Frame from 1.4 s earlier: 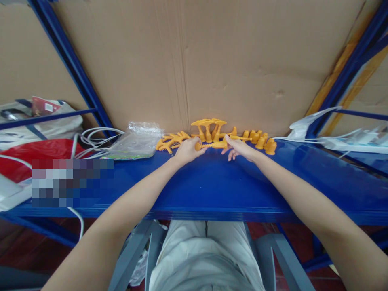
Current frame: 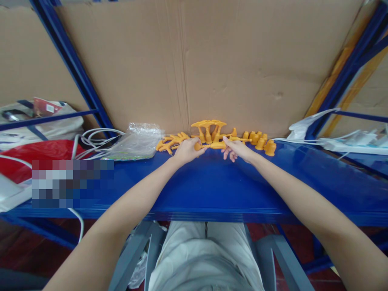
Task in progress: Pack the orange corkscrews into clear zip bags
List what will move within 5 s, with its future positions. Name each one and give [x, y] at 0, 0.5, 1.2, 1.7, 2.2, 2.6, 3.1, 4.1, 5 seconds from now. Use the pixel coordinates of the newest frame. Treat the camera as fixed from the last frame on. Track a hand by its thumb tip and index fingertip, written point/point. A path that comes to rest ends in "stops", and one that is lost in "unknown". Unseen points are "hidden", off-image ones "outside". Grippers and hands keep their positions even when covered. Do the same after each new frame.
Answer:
orange T-handle corkscrew: [200, 146] [200, 147] [216, 134] [191, 134] [185, 137] hidden hidden hidden hidden
orange corkscrew sleeve: [218, 145] [217, 146] [228, 134] [201, 135] [194, 138] hidden hidden hidden hidden
orange T-handle corkscrew: hidden hidden hidden hidden hidden hidden [184, 143] [187, 149] [189, 149]
left hand: [204, 148]/[200, 145] [205, 148]/[200, 145] [178, 150]/[182, 145] [180, 149]/[185, 147] [179, 144]/[183, 143] [181, 137]/[183, 138] [186, 138]/[186, 141] [194, 150]/[190, 153] [192, 152]/[191, 153]
right hand: [221, 137]/[222, 151] [220, 146]/[218, 146] [226, 136]/[230, 131] [201, 140]/[196, 136] [195, 140]/[189, 134] [196, 141]/[192, 136] [196, 143]/[189, 137] [227, 135]/[221, 125] [258, 144]/[259, 140]

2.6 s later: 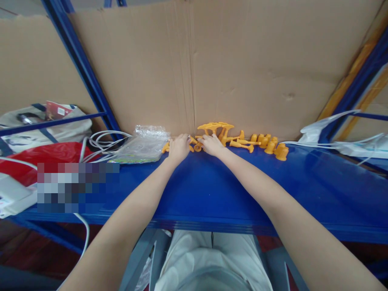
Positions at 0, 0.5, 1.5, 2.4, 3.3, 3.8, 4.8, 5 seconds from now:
orange T-handle corkscrew: hidden [190, 146] [193, 152] [195, 152] [195, 152] [201, 152] [206, 153] [208, 151]
orange corkscrew sleeve: hidden hidden hidden [269, 146] [239, 155] [235, 152] [230, 152] [228, 151]
left hand: [188, 139]/[189, 141] [192, 141]/[192, 144] [200, 153]/[196, 157] [198, 155]/[196, 156] [199, 156]/[198, 155] [201, 157]/[202, 152] [206, 154]/[208, 151] [209, 152]/[209, 149]
right hand: [202, 144]/[198, 139] [202, 146]/[195, 140] [235, 138]/[229, 128] [268, 148]/[268, 143] [233, 158]/[237, 159] [236, 155]/[232, 150] [230, 155]/[227, 151] [229, 154]/[226, 150]

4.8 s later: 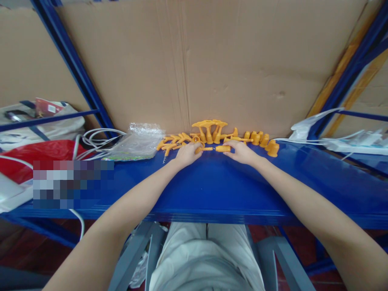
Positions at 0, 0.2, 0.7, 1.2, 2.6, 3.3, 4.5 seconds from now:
orange T-handle corkscrew: [201, 150] [202, 148] [203, 148] [202, 148] [201, 147] [202, 146] [212, 138]
orange corkscrew sleeve: [223, 149] [222, 148] [221, 148] [220, 147] [219, 147] [221, 146] [221, 140]
left hand: [201, 151]/[202, 148] [203, 149]/[203, 146] [204, 150]/[204, 148] [204, 149]/[204, 146] [205, 149]/[202, 146] [207, 147]/[204, 144] [184, 147]/[187, 149]
right hand: [224, 152]/[220, 148] [222, 150]/[219, 147] [221, 151]/[219, 148] [222, 150]/[223, 145] [221, 147]/[225, 150] [222, 138]/[227, 152] [218, 143]/[214, 138]

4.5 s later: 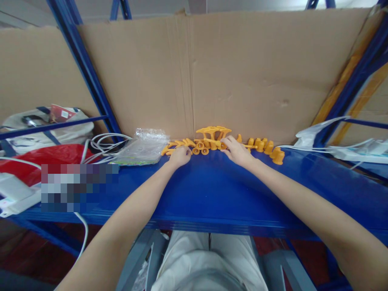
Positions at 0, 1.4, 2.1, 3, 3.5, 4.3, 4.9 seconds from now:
orange corkscrew sleeve: [226, 146] [216, 158] stops
orange T-handle corkscrew: hidden hidden hidden [196, 155] [189, 159] [204, 151] [204, 152]
orange corkscrew sleeve: hidden [278, 159] [278, 159] [278, 158] [258, 157] [232, 153] [233, 153]
left hand: [188, 153]/[190, 155] [182, 154]/[186, 150] [180, 140]/[183, 141] [202, 158]/[206, 154] [188, 159]/[188, 158] [202, 154]/[203, 150] [203, 154]/[204, 151]
right hand: [222, 149]/[218, 144] [216, 159]/[209, 153] [221, 154]/[217, 147] [274, 150]/[279, 153] [252, 161]/[257, 159] [228, 156]/[227, 153] [228, 156]/[227, 154]

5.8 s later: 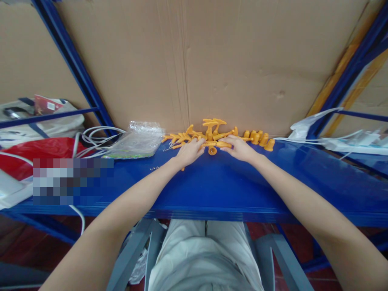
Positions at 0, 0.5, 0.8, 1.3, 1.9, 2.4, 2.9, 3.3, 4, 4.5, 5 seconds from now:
orange T-handle corkscrew: [204, 144] [204, 147] [202, 145] [201, 146] [200, 146] [200, 146] [221, 138] [221, 141] stops
orange corkscrew sleeve: [224, 145] [223, 147] [220, 145] [218, 145] [218, 144] [216, 145] [232, 141] [226, 146] [220, 151] stops
left hand: [202, 148]/[204, 144] [202, 150]/[204, 146] [201, 148]/[203, 145] [203, 148]/[202, 144] [204, 147]/[201, 144] [204, 147]/[201, 144] [187, 147]/[186, 147] [184, 153]/[183, 154] [185, 155]/[187, 155] [172, 146]/[167, 138] [140, 150]/[129, 146]
right hand: [220, 148]/[216, 144] [219, 150]/[214, 145] [221, 149]/[216, 139] [219, 140]/[222, 150] [219, 146]/[218, 142] [219, 146]/[221, 146] [229, 138]/[231, 141] [224, 144]/[229, 152] [218, 147]/[223, 154] stops

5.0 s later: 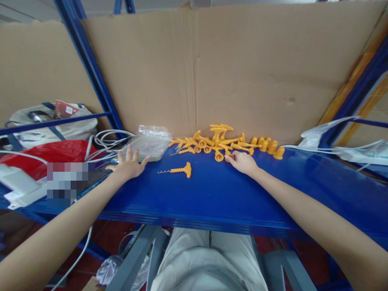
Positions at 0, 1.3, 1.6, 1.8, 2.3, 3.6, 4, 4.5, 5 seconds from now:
stack of clear zip bags: [145, 145] hidden [153, 137] [154, 135] [152, 140] stops
orange T-handle corkscrew: hidden hidden hidden hidden [183, 145] [188, 147] [192, 150] [194, 155] [195, 153]
orange corkscrew sleeve: [279, 153] [279, 153] [279, 153] [279, 153] [279, 153] hidden [272, 152] [264, 150] hidden

